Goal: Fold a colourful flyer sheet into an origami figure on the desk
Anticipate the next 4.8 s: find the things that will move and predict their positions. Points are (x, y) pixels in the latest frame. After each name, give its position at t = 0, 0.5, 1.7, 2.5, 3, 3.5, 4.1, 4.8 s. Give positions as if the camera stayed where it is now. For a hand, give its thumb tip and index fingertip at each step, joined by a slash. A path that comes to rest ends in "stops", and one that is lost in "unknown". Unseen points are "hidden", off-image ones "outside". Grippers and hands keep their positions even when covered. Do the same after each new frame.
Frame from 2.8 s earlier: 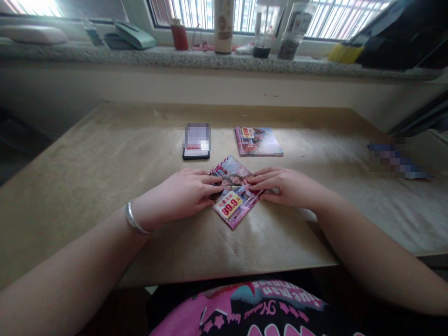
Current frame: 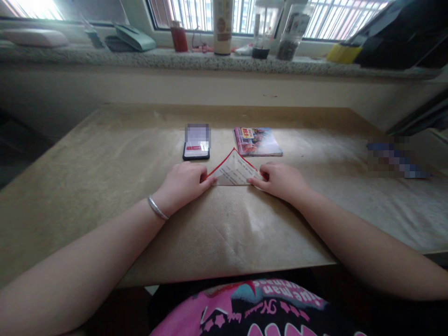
left hand: (216, 179)/(202, 183) (213, 182)/(199, 183) (201, 183)/(195, 186) (223, 192)/(226, 189) (227, 206)/(229, 198) (223, 202)/(220, 205) (222, 193)/(216, 199) (226, 194)/(233, 194)
right hand: (250, 179)/(264, 183) (255, 182)/(268, 182) (263, 183)/(265, 182) (255, 189)/(249, 184) (255, 189)/(248, 181) (254, 190)/(248, 182) (255, 191)/(249, 187) (250, 196)/(243, 193)

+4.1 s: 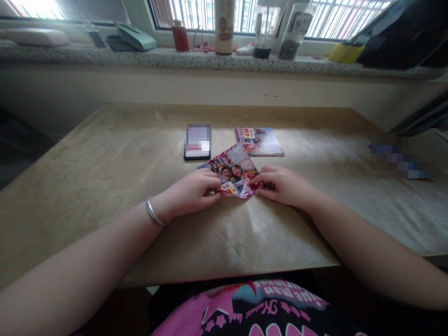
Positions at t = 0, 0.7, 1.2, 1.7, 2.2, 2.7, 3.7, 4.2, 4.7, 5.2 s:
left hand: (224, 194)/(218, 199) (228, 194)/(235, 194) (226, 194)/(235, 196) (225, 183)/(219, 188) (223, 181)/(217, 183) (222, 183)/(215, 187) (220, 182)/(214, 179) (227, 194)/(220, 178) (222, 181)/(215, 184) (219, 180)/(213, 180)
right hand: (257, 191)/(250, 187) (251, 197)/(245, 194) (249, 198)/(240, 198) (252, 188)/(247, 187) (249, 192)/(242, 189) (249, 187)/(241, 185) (250, 186)/(241, 185) (252, 186)/(247, 183) (250, 187)/(242, 185) (251, 187)/(241, 184)

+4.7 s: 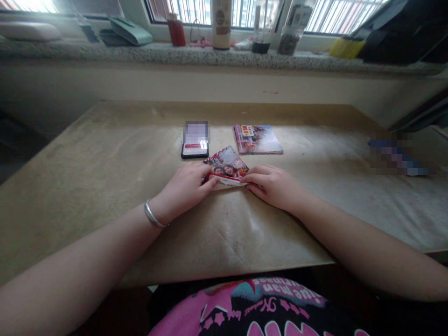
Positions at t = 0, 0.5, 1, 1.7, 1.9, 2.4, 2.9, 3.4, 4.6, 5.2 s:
left hand: (220, 179)/(213, 182) (217, 178)/(211, 178) (214, 176)/(210, 177) (213, 178)/(211, 172) (221, 183)/(223, 182) (223, 194)/(231, 189) (223, 193)/(231, 187) (218, 192)/(223, 186) (217, 190)/(224, 184) (220, 190)/(227, 182)
right hand: (248, 186)/(241, 183) (250, 186)/(239, 183) (248, 185)/(241, 185) (249, 185)/(242, 185) (249, 185)/(242, 185) (249, 184)/(242, 184) (249, 184)/(242, 184) (249, 183)/(242, 183) (249, 184)/(245, 185) (258, 181)/(253, 184)

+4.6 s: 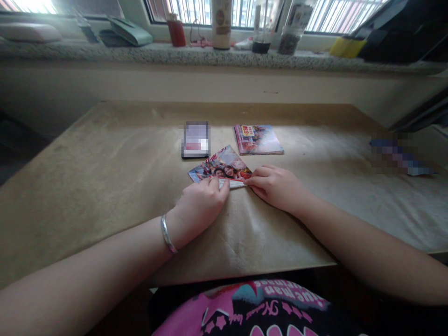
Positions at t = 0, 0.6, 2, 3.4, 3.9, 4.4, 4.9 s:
left hand: (218, 192)/(225, 186) (221, 192)/(228, 184) (233, 199)/(238, 184) (232, 201)/(238, 185) (233, 203)/(240, 186) (225, 201)/(228, 194) (214, 200)/(211, 203)
right hand: (250, 185)/(246, 186) (259, 182)/(254, 186) (263, 186)/(252, 187) (254, 189)/(248, 190) stops

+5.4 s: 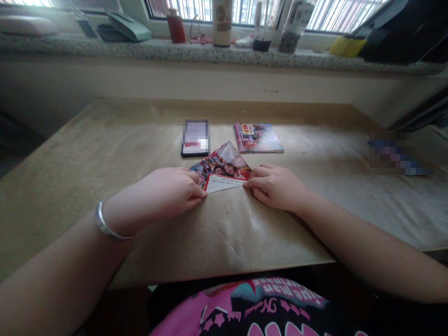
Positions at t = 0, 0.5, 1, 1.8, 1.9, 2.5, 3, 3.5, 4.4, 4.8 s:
left hand: (200, 198)/(198, 204) (199, 195)/(198, 200) (225, 185)/(228, 179) (235, 185)/(231, 185) (233, 182)/(230, 184) (228, 176)/(224, 178) (217, 168)/(213, 170) (222, 173)/(220, 175) (233, 183)/(226, 186) (226, 177)/(221, 181)
right hand: (254, 188)/(246, 189) (253, 188)/(247, 189) (246, 185)/(245, 184) (244, 185)/(242, 188) (246, 184)/(243, 187) (255, 180)/(256, 182) (269, 171)/(270, 173) (252, 176)/(257, 179) (244, 185)/(245, 189) (250, 181)/(252, 185)

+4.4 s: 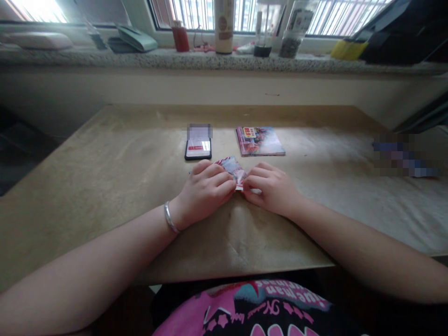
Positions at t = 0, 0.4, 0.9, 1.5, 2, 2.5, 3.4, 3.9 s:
colourful flyer sheet: (231, 171) (234, 171) (234, 171) (235, 171) (234, 173) (233, 171) (234, 177) (243, 188)
left hand: (235, 187)/(229, 190) (228, 181)/(224, 184) (218, 177)/(215, 181) (215, 177)/(211, 179) (225, 183)/(222, 179) (219, 177)/(214, 178) (220, 185)/(216, 185) (222, 186)/(227, 189)
right hand: (246, 188)/(247, 193) (251, 184)/(253, 188) (257, 184)/(259, 187) (261, 184)/(266, 187) (256, 187)/(260, 190) (262, 183)/(264, 186) (271, 181)/(274, 183) (266, 176)/(258, 177)

